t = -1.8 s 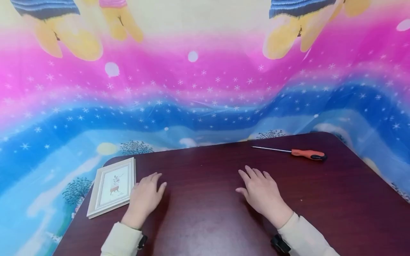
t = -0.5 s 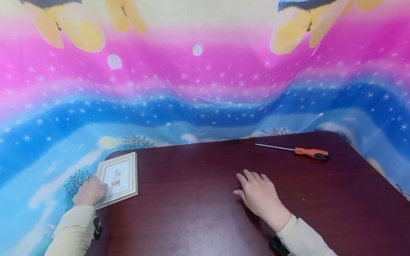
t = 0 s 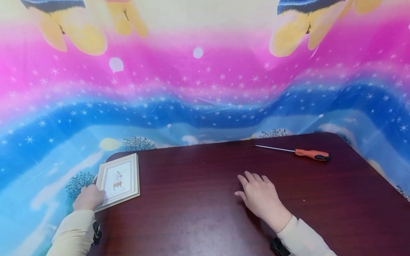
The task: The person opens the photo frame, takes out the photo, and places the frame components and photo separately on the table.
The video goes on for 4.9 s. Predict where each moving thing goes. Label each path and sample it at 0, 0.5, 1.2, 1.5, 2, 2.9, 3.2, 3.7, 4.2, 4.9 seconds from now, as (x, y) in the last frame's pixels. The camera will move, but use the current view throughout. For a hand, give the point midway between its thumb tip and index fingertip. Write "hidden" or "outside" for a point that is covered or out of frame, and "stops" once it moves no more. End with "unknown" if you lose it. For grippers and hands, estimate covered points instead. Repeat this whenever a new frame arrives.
white photo frame: (119, 181) (121, 181) (130, 178) (138, 176) (149, 173) (165, 170) (171, 170) (181, 169) (192, 169) (203, 168)
left hand: (99, 193) (103, 189) (110, 186) (118, 184) (131, 181) (148, 177) (154, 177) (164, 178) (175, 176) (187, 174)

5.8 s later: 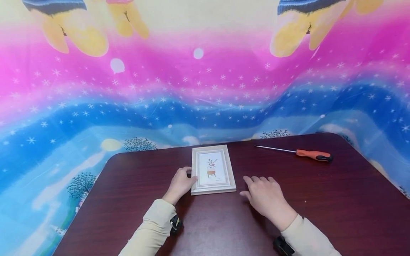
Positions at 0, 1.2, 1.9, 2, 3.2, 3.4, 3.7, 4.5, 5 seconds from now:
white photo frame: (212, 169) (210, 166) (210, 160) (210, 159) (214, 151) (215, 152) (217, 153) (228, 159) (226, 164)
left hand: (196, 173) (191, 166) (195, 152) (196, 150) (211, 141) (212, 142) (216, 144) (231, 166) (228, 175)
right hand: (244, 185) (274, 170) (273, 173) (273, 173) (273, 174) (273, 174) (273, 174) (275, 173) (276, 172)

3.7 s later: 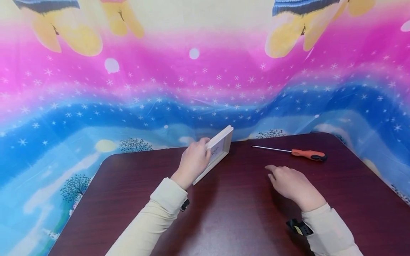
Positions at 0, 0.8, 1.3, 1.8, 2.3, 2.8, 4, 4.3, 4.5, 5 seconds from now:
white photo frame: (213, 153) (224, 159) (223, 165) (223, 169) (223, 171) stops
left hand: (212, 145) (228, 166) (225, 175) (224, 182) (223, 186) (222, 186) (201, 177) stops
right hand: (269, 174) (271, 173) (272, 172) (270, 172) (270, 173) (270, 173) (285, 159) (295, 152) (300, 150) (302, 154)

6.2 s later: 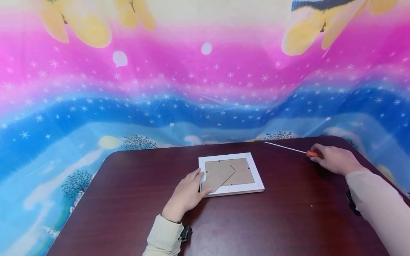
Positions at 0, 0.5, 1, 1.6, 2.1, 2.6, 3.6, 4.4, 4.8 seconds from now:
orange-handled screwdriver: (311, 154) (305, 155) (294, 161) (274, 164) (260, 163) (255, 162) (248, 155) (230, 154) (239, 151)
right hand: (313, 156) (308, 157) (298, 163) (277, 165) (263, 164) (259, 163) (253, 156) (242, 154) (248, 152)

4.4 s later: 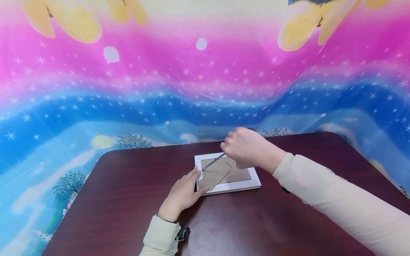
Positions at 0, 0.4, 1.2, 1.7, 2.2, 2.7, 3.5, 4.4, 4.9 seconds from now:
orange-handled screwdriver: (227, 152) (236, 149) (232, 151) (239, 153) (249, 156) (258, 160) (268, 158) stops
right hand: (239, 152) (245, 149) (241, 152) (248, 153) unknown

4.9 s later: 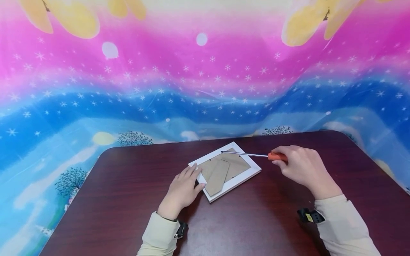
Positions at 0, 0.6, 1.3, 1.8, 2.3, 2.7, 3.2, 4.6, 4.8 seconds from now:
orange-handled screwdriver: (272, 156) (273, 156) (273, 156) (274, 156) (274, 156) (274, 156) (273, 156) (269, 163) (267, 165)
left hand: (205, 177) (204, 178) (208, 181) (208, 180) (210, 181) (207, 180) (212, 185) (214, 188) (214, 185)
right hand: (276, 157) (276, 157) (277, 158) (278, 158) (277, 158) (277, 158) (277, 158) (272, 164) (271, 166)

